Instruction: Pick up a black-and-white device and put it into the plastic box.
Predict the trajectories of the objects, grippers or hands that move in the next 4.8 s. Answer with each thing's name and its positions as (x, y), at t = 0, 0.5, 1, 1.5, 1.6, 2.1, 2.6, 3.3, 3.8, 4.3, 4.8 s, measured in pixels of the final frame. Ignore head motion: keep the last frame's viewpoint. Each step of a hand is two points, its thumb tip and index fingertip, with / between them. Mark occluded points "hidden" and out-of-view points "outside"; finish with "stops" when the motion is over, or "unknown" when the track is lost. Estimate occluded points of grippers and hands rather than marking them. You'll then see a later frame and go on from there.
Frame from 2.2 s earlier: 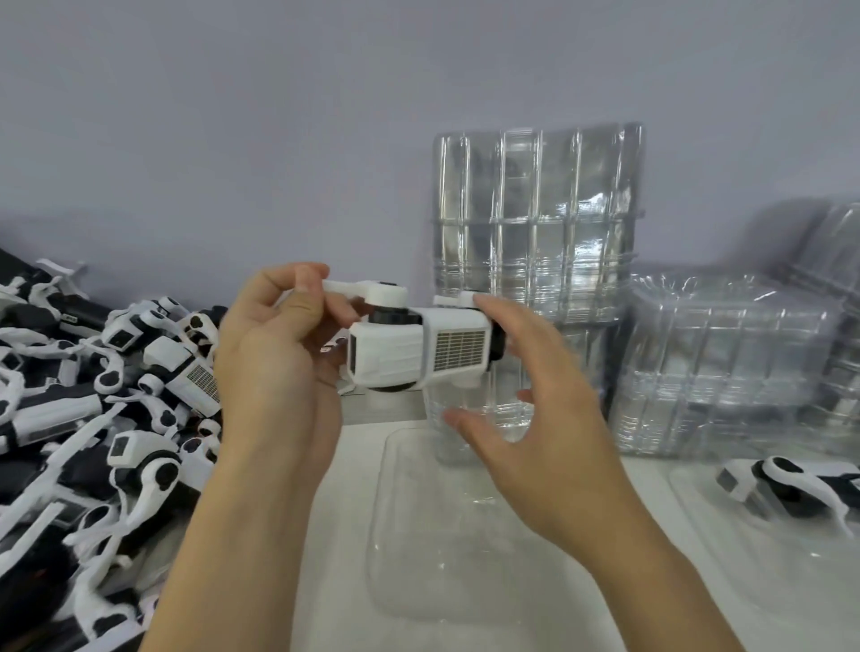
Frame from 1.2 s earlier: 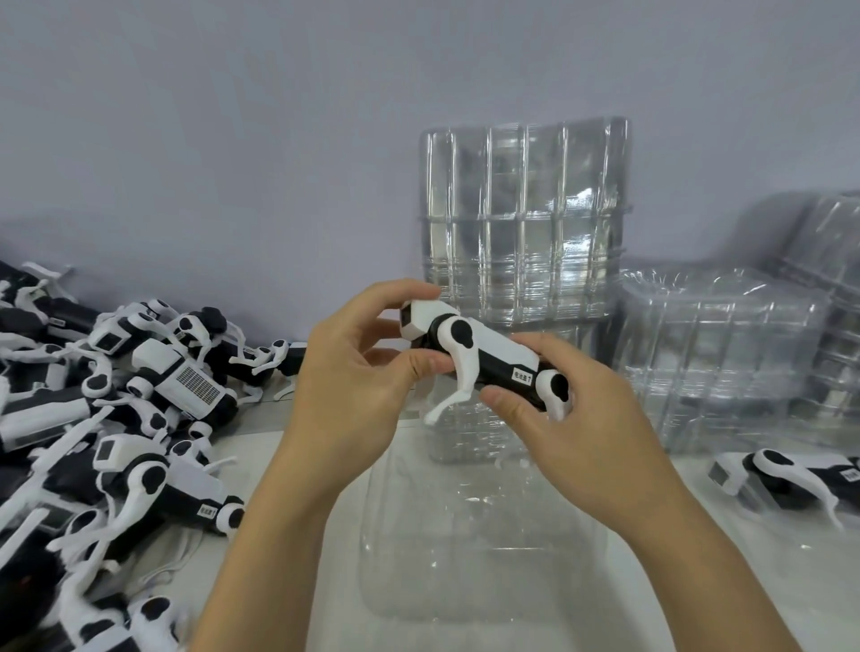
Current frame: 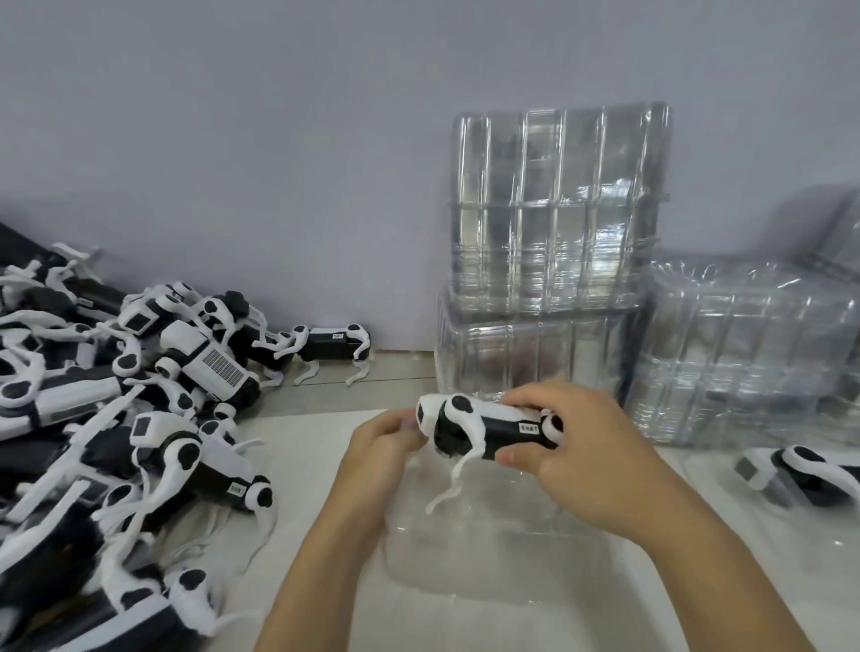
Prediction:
black-and-white robot dog toy: (492, 426) (490, 448) (489, 451) (489, 451) (488, 449) (487, 451) (491, 456) (518, 397) (560, 405) (507, 410) (504, 458)
clear plastic box: (494, 511) (493, 508) (497, 512) (497, 513) (497, 511) (497, 514) (497, 513) (500, 508) (508, 526) (514, 519) (502, 515)
left hand: (424, 445)/(442, 427) (422, 416)/(439, 420) (436, 411)/(449, 420) (430, 412)/(444, 419) (431, 414)/(445, 419) (434, 414)/(444, 418) (435, 425)/(443, 417) (418, 422)/(450, 422) (439, 455)/(457, 423) (445, 437)/(465, 422) (435, 428)/(466, 418)
right hand: (489, 452)/(493, 421) (488, 463)/(489, 441) (490, 465)/(478, 430) (491, 467)/(477, 437) (490, 465)/(476, 434) (492, 464)/(479, 433) (505, 466)/(485, 440) (523, 417)/(515, 385) (561, 431)/(549, 394) (506, 437)/(503, 398) (515, 484)/(494, 455)

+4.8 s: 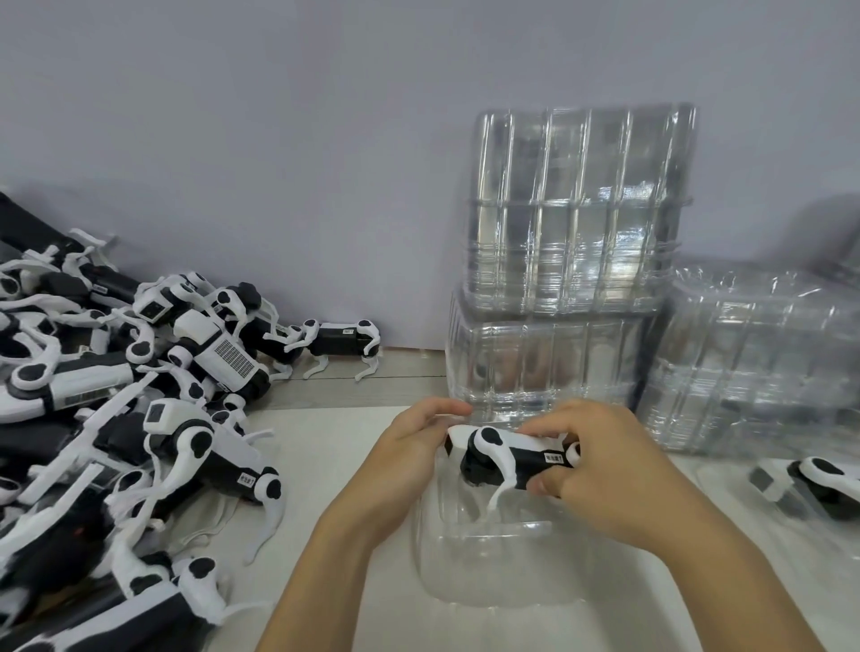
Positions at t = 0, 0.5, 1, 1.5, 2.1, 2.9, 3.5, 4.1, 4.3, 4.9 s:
black-and-white robot dog toy: (516, 458) (512, 469) (511, 467) (509, 467) (495, 471) (526, 469) (523, 471) (522, 469) (524, 472) (508, 470)
left hand: (446, 426)/(478, 416) (460, 443)/(473, 419) (447, 460)/(463, 423) (450, 461)/(469, 427) (467, 439)/(476, 419) (476, 437)/(469, 416) (480, 439)/(471, 419) (482, 435)/(472, 416) (482, 434)/(474, 417) (476, 431)/(473, 419)
right hand: (526, 484)/(506, 455) (529, 483)/(504, 467) (532, 477)/(514, 469) (474, 452)/(480, 443) (466, 466)/(493, 485) (564, 471)/(578, 457) (558, 451)/(580, 467) (557, 463)/(577, 464) (546, 455)/(547, 438) (466, 466)/(470, 448)

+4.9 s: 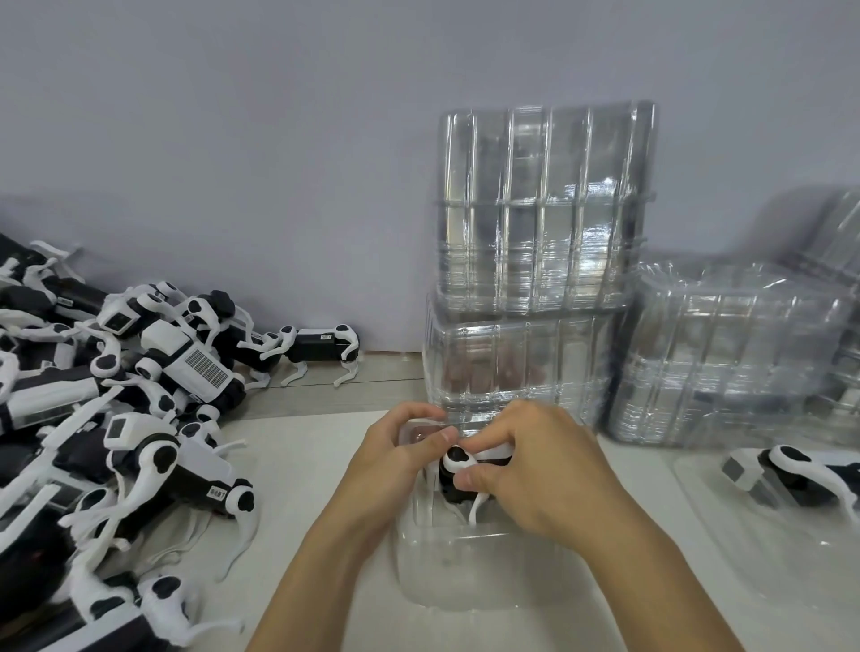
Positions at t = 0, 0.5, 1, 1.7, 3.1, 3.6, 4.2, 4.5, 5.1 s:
black-and-white robot dog toy: (484, 470) (502, 473) (503, 473) (497, 475) (510, 475) (497, 476) (510, 472) stops
left hand: (453, 432)/(450, 420) (457, 435)/(451, 418) (461, 437)/(455, 419) (449, 422)/(451, 421) (495, 458)/(480, 427) (491, 453)/(476, 421) (501, 451)/(474, 408) (542, 499)/(465, 398) (528, 501)/(472, 406)
right hand: (440, 468)/(445, 450) (528, 446)/(530, 440) (530, 447)/(534, 446) (467, 466)/(449, 438) (531, 439)/(531, 430) (525, 501)/(488, 498) (575, 424)/(553, 432) (557, 443)/(564, 436) (557, 447)/(560, 440)

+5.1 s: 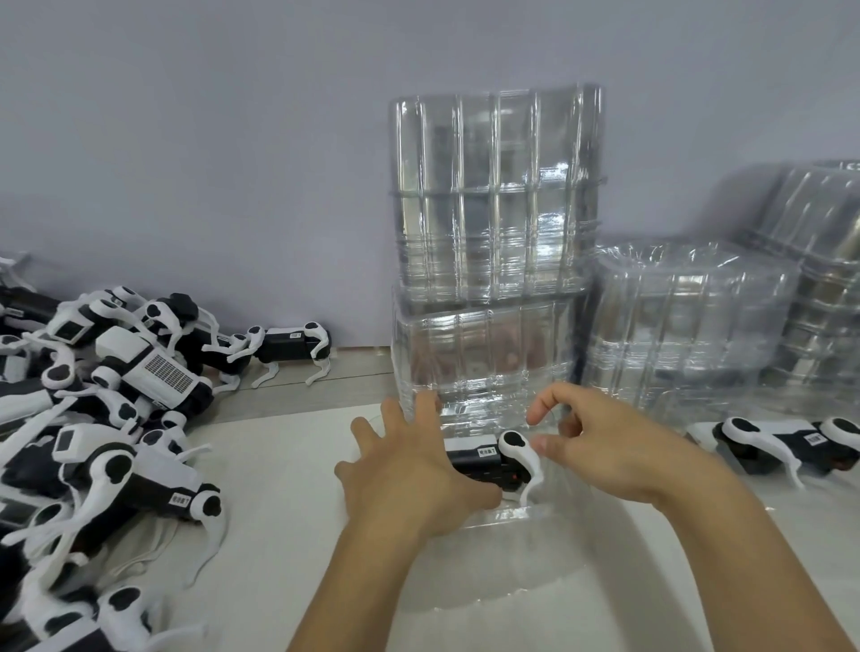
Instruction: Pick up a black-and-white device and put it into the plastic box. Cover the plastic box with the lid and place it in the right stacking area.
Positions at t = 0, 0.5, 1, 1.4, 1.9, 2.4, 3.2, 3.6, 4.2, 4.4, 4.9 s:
black-and-white robot dog toy: (481, 461) (475, 462) (480, 459) (483, 465) (474, 457) (391, 333) (374, 325) (394, 334) (418, 361) (414, 357) (457, 385)
clear plastic box: (476, 503) (475, 502) (475, 500) (478, 504) (459, 492) (375, 355) (350, 332) (366, 353) (393, 377) (386, 373) (463, 404)
left hand: (496, 487)/(440, 397) (457, 495)/(447, 399) (532, 496)/(506, 408) (530, 562)/(501, 448) (521, 532)/(487, 440) (355, 329)/(387, 324) (267, 316)/(363, 322) (319, 328)/(387, 322) (345, 352)/(400, 328) (346, 350)/(402, 330) (453, 418)/(441, 380)
right hand: (523, 432)/(525, 425) (522, 431)/(525, 424) (531, 425)/(528, 426) (536, 422)/(529, 426) (540, 390)/(519, 399) (536, 320)/(527, 314) (394, 408)/(398, 362) (431, 374)/(423, 351) (446, 319)/(444, 281) (443, 322)/(441, 279) (532, 333)/(504, 349)

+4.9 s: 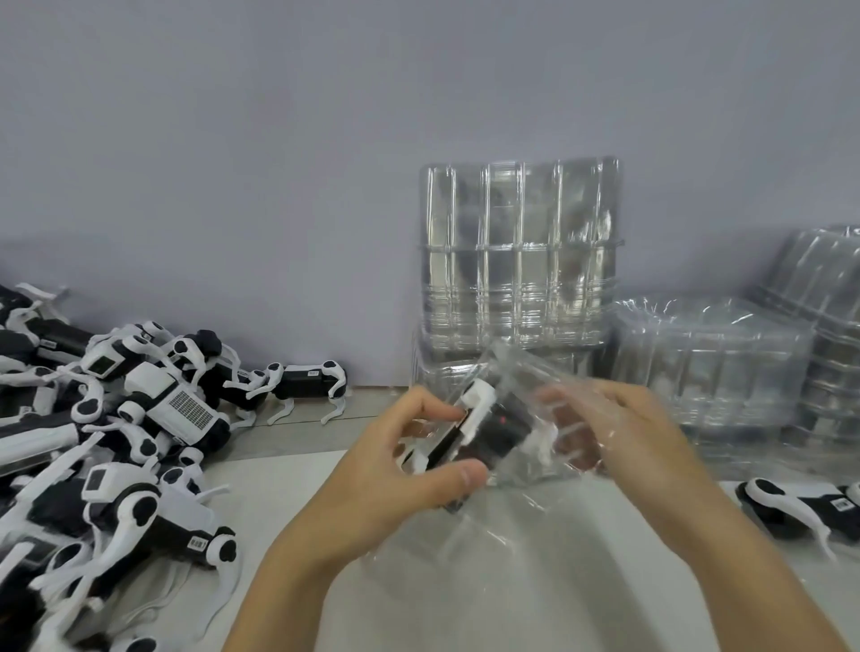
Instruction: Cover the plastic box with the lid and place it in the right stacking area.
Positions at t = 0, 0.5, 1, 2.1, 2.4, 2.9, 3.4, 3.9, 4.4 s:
black-and-white robot dog toy: (481, 437) (499, 504) (528, 522) (639, 452) (779, 431) (832, 484) (806, 479) (713, 473) (724, 465)
clear plastic box: (486, 457) (497, 529) (524, 550) (636, 489) (762, 470) (792, 516) (769, 516) (722, 522) (761, 516)
left hand: (481, 474)/(464, 431) (554, 596)/(512, 488) (483, 438)/(450, 448) (551, 439)/(567, 459) (683, 406)/(688, 430) (782, 414)/(714, 425) (747, 449)/(714, 455) (672, 434)/(647, 435) (710, 420)/(681, 423)
right hand: (554, 387)/(527, 402) (538, 425)/(530, 408) (614, 492)/(573, 427) (815, 347)/(786, 313) outside (779, 401)/(754, 368) (749, 409)/(731, 385) (737, 374)/(713, 347) (755, 391)/(735, 366)

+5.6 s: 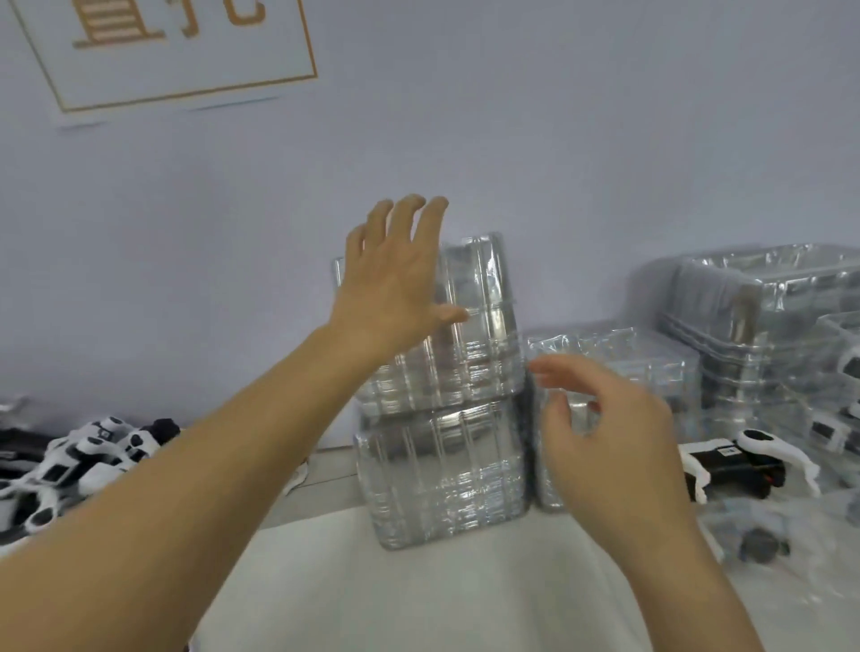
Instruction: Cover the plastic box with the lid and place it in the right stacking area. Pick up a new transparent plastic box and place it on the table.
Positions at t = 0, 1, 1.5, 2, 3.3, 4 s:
clear plastic box: hidden (339, 315) (320, 404) (311, 468) hidden (462, 424)
clear plastic box: (427, 309) (339, 301) (319, 390) (312, 431) hidden (390, 309)
left hand: (467, 311)/(440, 205) (379, 360)/(309, 321) (331, 411)/(304, 375) (313, 410)/(309, 409) unknown
right hand: (550, 393)/(517, 369) (410, 417)/(401, 379) (382, 452)/(360, 447) (348, 473)/(331, 462) unknown

